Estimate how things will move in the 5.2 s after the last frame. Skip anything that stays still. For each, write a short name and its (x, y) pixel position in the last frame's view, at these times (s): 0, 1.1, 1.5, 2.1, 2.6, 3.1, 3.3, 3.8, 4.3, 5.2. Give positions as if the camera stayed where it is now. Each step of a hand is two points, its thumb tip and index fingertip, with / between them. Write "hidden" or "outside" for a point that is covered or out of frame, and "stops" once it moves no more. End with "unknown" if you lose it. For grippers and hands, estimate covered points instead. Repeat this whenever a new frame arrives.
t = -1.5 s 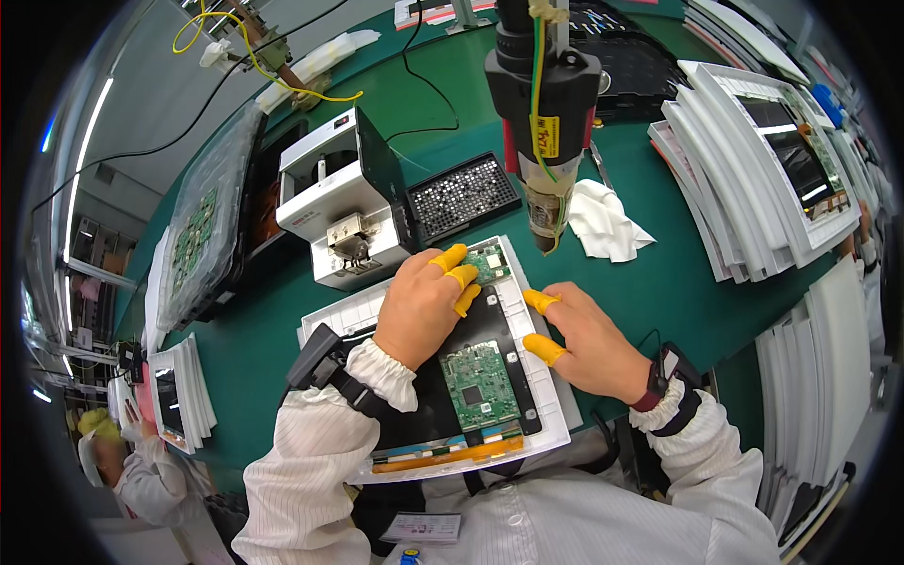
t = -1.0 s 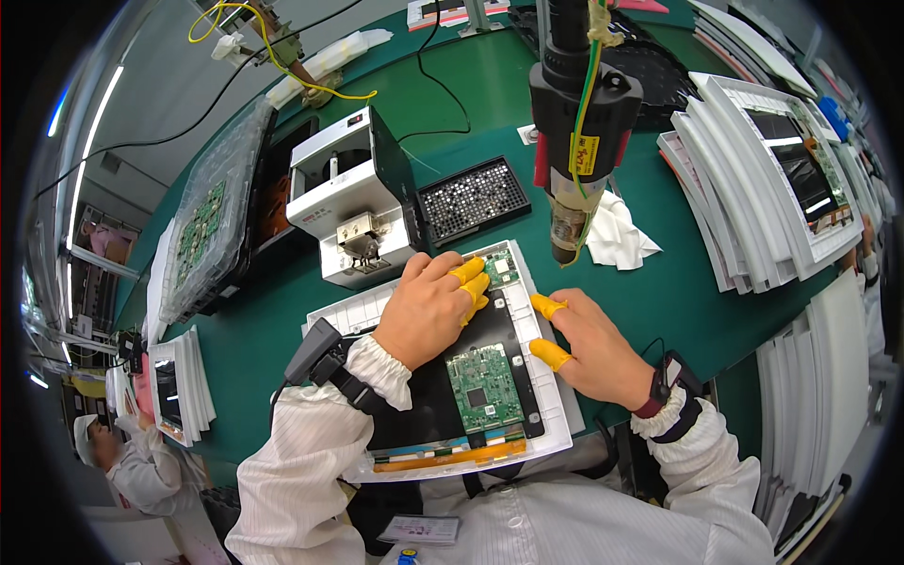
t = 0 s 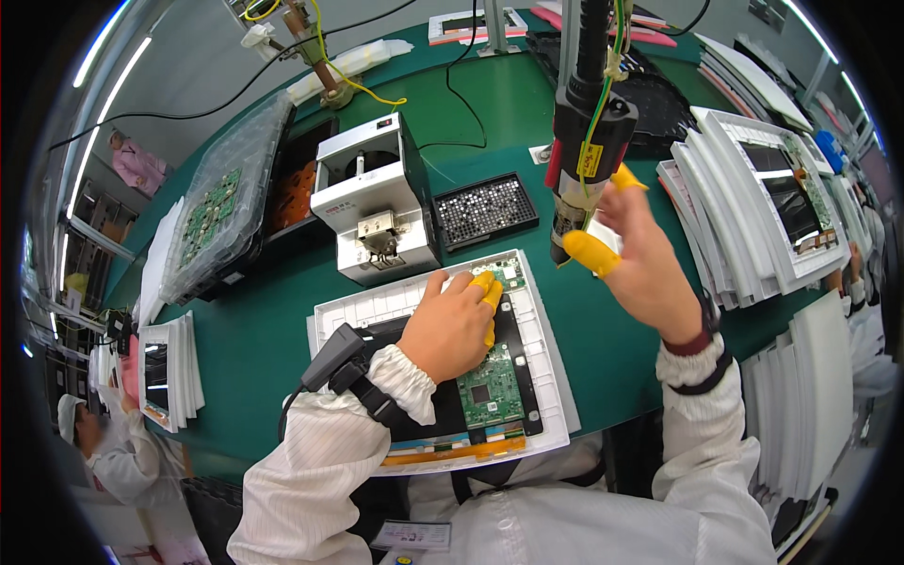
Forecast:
black and red electric screwdriver: (588, 155) (547, 94) (544, 101) (547, 97) (563, 132) (547, 149) (543, 152) (539, 157) (540, 154) (472, 118)
right hand: (582, 224)/(606, 174) (536, 88)/(514, 91) (530, 92)/(511, 98) (519, 96)/(515, 98) (542, 146)/(511, 136) (519, 168)/(504, 152) (522, 165)/(497, 155) (514, 176)/(494, 164) (516, 171)/(498, 162) (442, 132)/(441, 120)

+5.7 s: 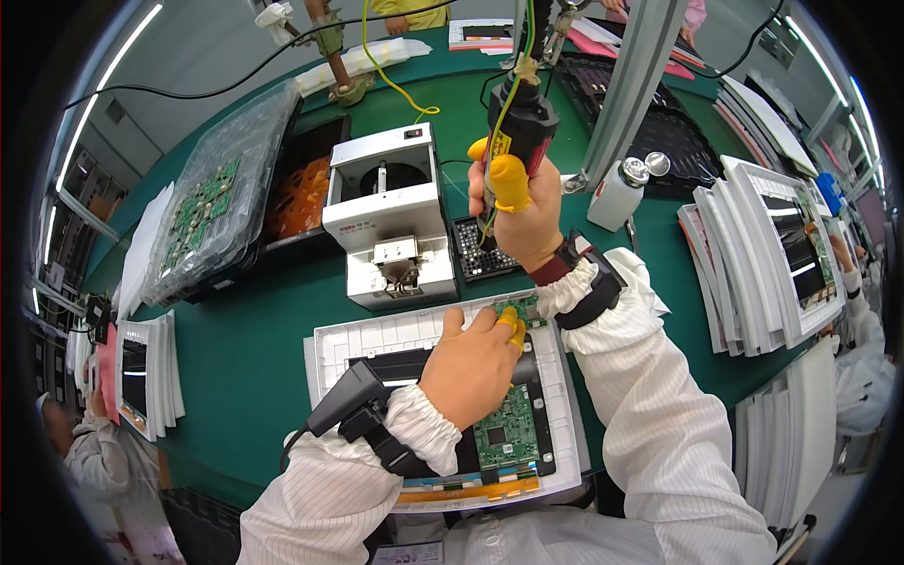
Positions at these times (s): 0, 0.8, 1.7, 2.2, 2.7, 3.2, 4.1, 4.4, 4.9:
black and red electric screwdriver: (514, 148) (590, 130) (658, 241) (639, 236) (627, 237) (616, 243) (577, 238) (580, 237) (604, 233)
left hand: (499, 366)/(506, 344) (497, 367)/(508, 341) (494, 362)/(500, 349) (494, 362)/(497, 353) (495, 362)/(498, 353) (494, 364)/(497, 354) (489, 365)/(489, 355) (495, 368)/(495, 354) (495, 363)/(498, 356)
right hand: (489, 157)/(474, 149) (574, 137)/(528, 126) (654, 265)/(593, 224) (628, 262)/(573, 220) (608, 261)/(569, 231) (572, 265)/(560, 240) (597, 263)/(531, 218) (575, 256)/(547, 227) (570, 257)/(557, 230)

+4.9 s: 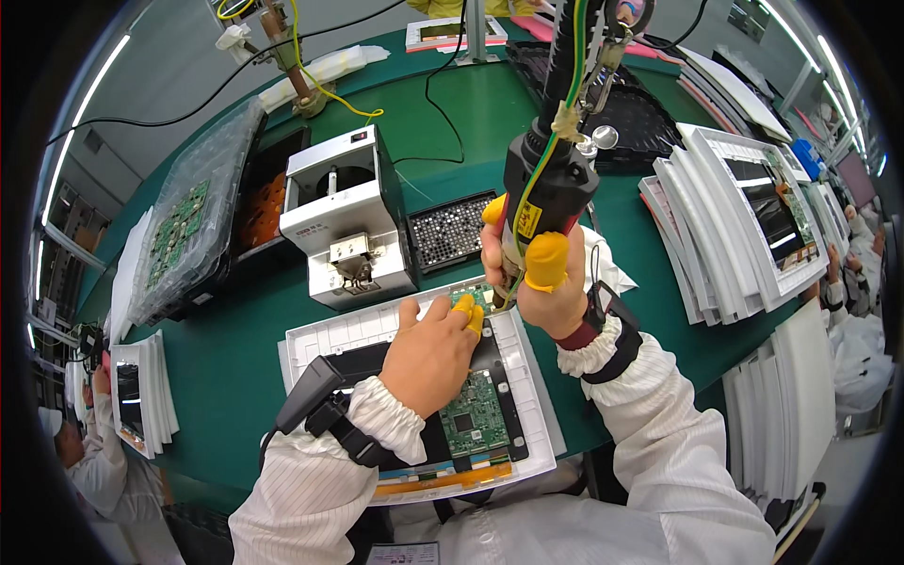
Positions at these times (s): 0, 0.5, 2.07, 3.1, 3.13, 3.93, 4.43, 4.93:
black and red electric screwdriver: (540, 208) (541, 212) (432, 134) (473, 167) (476, 169) (453, 186) (441, 210) (469, 206)
right hand: (504, 235)/(493, 210) (521, 243)/(489, 216) (403, 146)/(399, 143) (455, 187)/(420, 175) (456, 190)/(422, 176) (425, 215)/(414, 195) (405, 237)/(411, 218) (466, 217)/(427, 204)

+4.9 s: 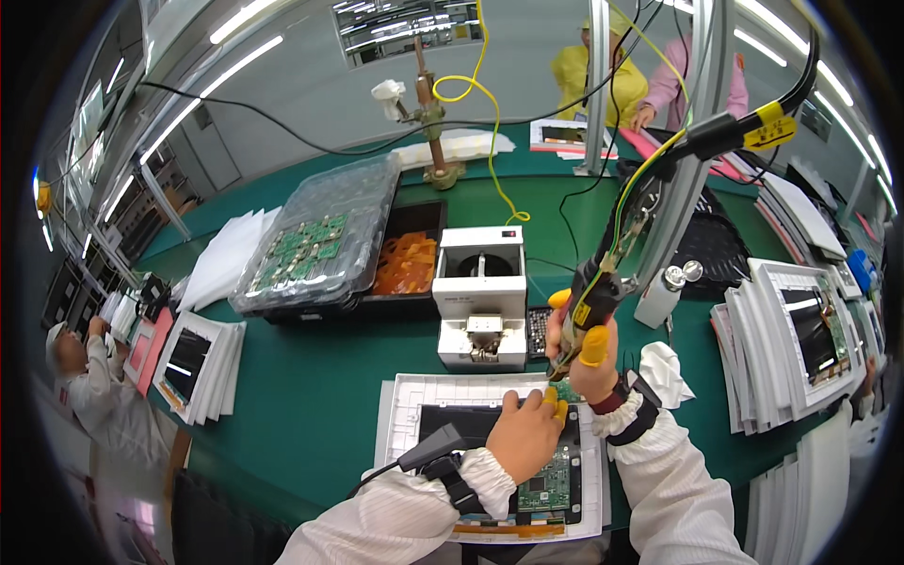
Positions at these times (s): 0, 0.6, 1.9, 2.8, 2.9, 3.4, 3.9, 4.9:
black and red electric screwdriver: (589, 311) (578, 296) (564, 290) (622, 263) (640, 254) (577, 255) (562, 254) (578, 239)
left hand: (549, 430)/(548, 424) (543, 432)/(543, 425) (538, 431)/(538, 425) (525, 439)/(530, 424) (526, 441)/(532, 425) (519, 437)/(530, 419) (521, 437)/(535, 417) (522, 437)/(525, 425)
right hand: (589, 320)/(554, 301) (595, 321)/(544, 288) (560, 305)/(544, 292) (599, 276)/(575, 258) (600, 268)/(593, 248) (557, 263)/(545, 251) (540, 267)/(534, 253) (560, 250)/(546, 243)

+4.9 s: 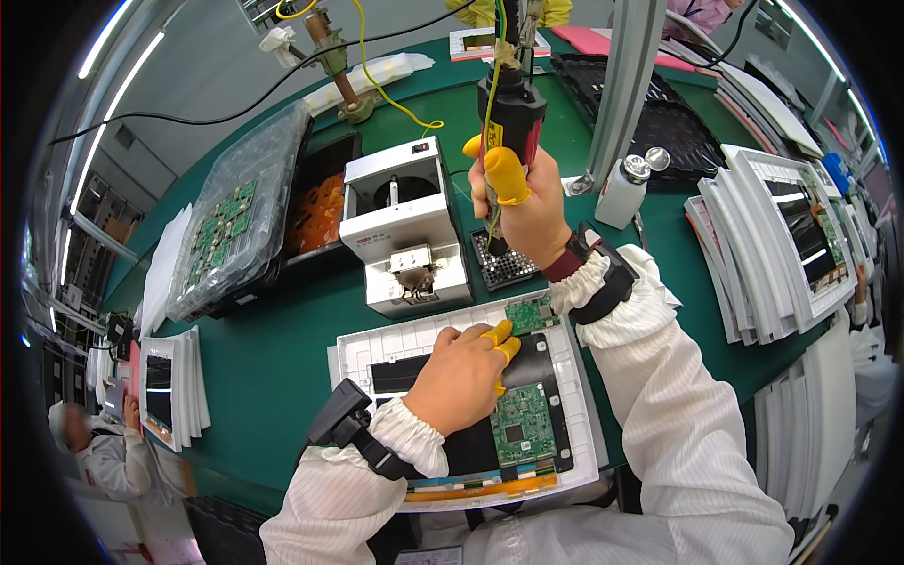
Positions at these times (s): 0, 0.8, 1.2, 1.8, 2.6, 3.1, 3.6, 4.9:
black and red electric screwdriver: (508, 138) (500, 156) (572, 155) (548, 227) (529, 249) (537, 238) (527, 240) (518, 239)
left hand: (494, 382)/(494, 368) (493, 383)/(495, 368) (489, 377)/(502, 349) (482, 377)/(480, 369) stops
right hand: (486, 155)/(471, 151) (472, 173)/(470, 167) (547, 177)/(506, 169) (527, 261)/(495, 233) (483, 285)/(486, 256) (514, 267)/(492, 249) (506, 275)/(490, 250) (483, 274)/(486, 250)

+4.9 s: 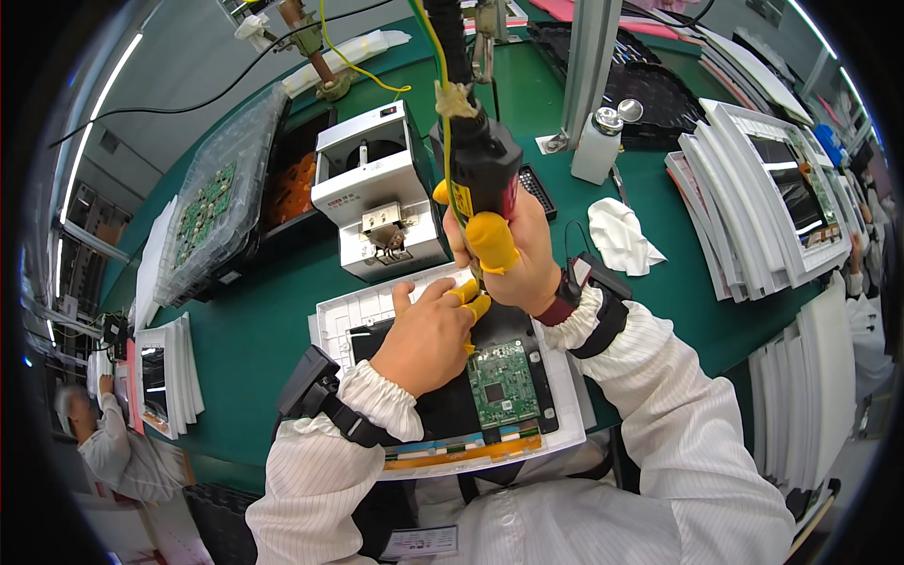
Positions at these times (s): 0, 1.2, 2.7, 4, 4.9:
black and red electric screwdriver: (480, 186) (499, 89) (476, 108) (466, 171) (452, 185)
left hand: (460, 341)/(462, 328) (436, 336)/(446, 306) (401, 336)/(408, 317) (427, 339)/(432, 327) (426, 342)/(431, 330)
right hand: (446, 222)/(449, 200) (469, 105)/(464, 91) (452, 120)/(445, 119) (446, 201)/(417, 189) (424, 225)/(410, 198)

